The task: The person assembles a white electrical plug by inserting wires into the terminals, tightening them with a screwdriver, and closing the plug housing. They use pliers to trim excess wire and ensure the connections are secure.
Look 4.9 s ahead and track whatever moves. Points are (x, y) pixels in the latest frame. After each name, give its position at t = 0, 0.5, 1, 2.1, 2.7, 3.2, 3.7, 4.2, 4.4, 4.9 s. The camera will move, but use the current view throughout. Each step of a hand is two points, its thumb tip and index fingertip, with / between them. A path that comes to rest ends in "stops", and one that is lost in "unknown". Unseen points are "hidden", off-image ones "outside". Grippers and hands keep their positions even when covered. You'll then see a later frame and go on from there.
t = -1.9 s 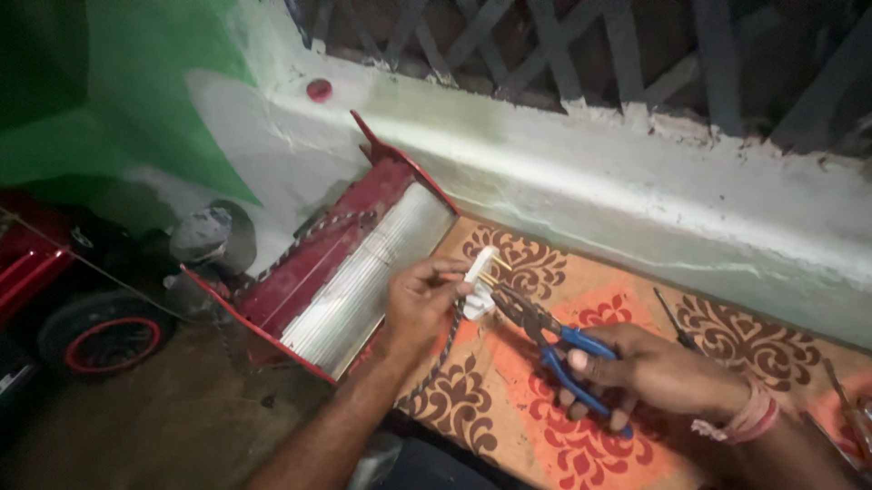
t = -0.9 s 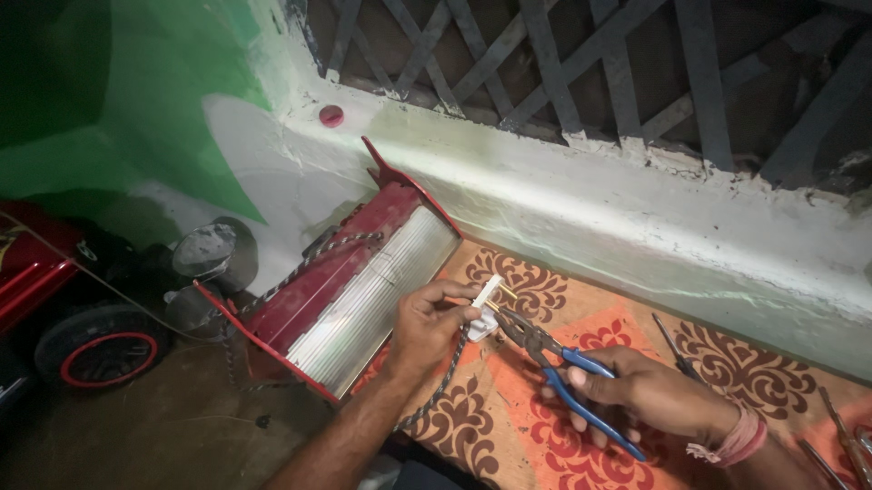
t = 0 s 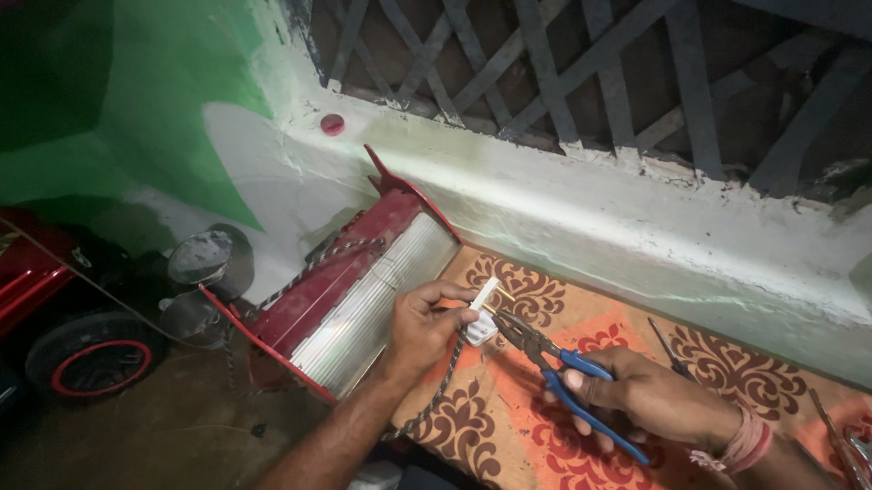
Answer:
blue-handled pliers: (552, 358) (554, 359) (555, 359) (556, 361) (559, 363) (546, 377) stops
right hand: (560, 370)/(553, 397) (562, 373)/(556, 402) (563, 372)/(566, 408) (564, 375)/(594, 418) (562, 385)/(599, 425) (554, 390)/(553, 425) (555, 384)/(551, 417) (556, 381)/(554, 420) (556, 382)/(553, 419) (554, 392)/(546, 417)

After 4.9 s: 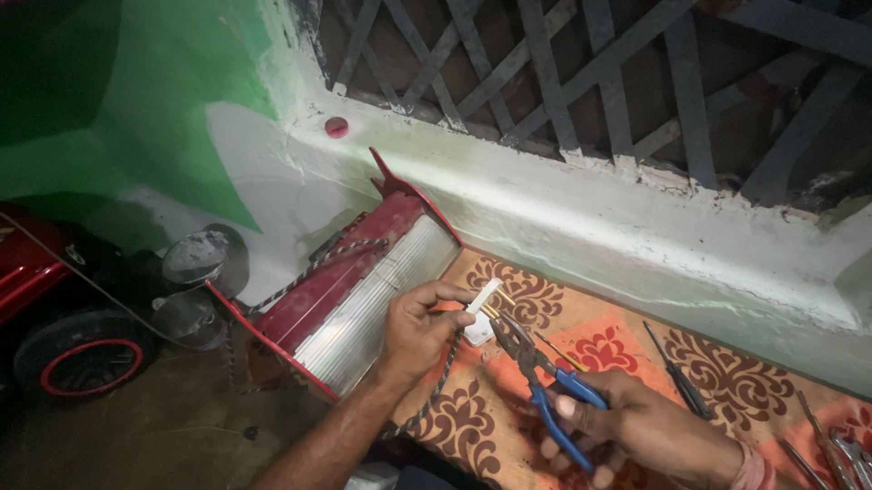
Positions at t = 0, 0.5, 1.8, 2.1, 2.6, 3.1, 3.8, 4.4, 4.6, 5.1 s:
blue-handled pliers: (544, 376) (544, 376) (548, 372) (547, 374) (553, 371) (555, 365) (557, 362) (536, 399) stops
right hand: (553, 393)/(544, 419) (552, 389)/(550, 422) (550, 388)/(567, 430) (549, 386)/(574, 429) (560, 396)/(581, 401) (576, 397)/(590, 379) (584, 392)/(588, 384) (548, 420)/(530, 441) (554, 427)/(527, 438) (560, 417)/(535, 428)

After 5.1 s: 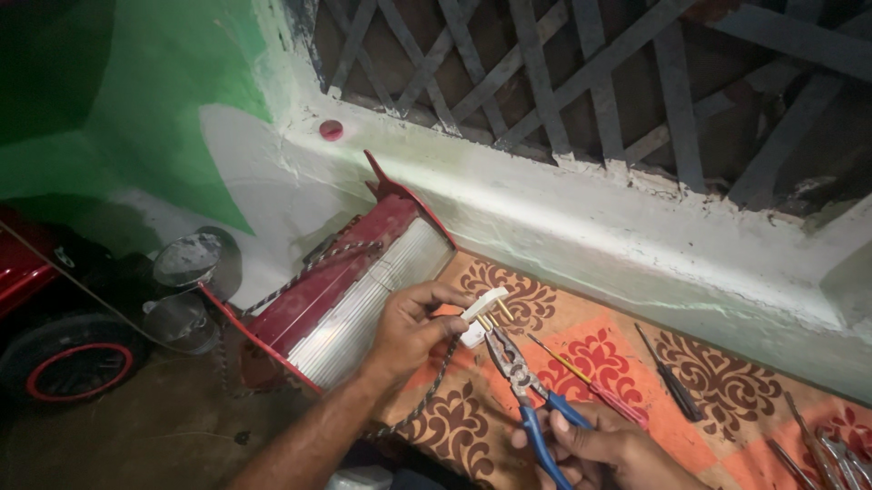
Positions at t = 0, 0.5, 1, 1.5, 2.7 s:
white three-pin plug on braided cord: (482, 312) (485, 315) (482, 313) (481, 316) (496, 322)
blue-handled pliers: (534, 400) (535, 401) (539, 425) (555, 303) (557, 310)
left hand: (463, 322)/(469, 303) (464, 327)/(472, 308) (462, 322)/(468, 302) (464, 328)/(468, 312) (485, 339)/(485, 319)
right hand: (554, 418)/(529, 429) (554, 422)/(527, 441) (566, 447)/(538, 452) (558, 321)/(574, 290) (514, 346)/(515, 336)

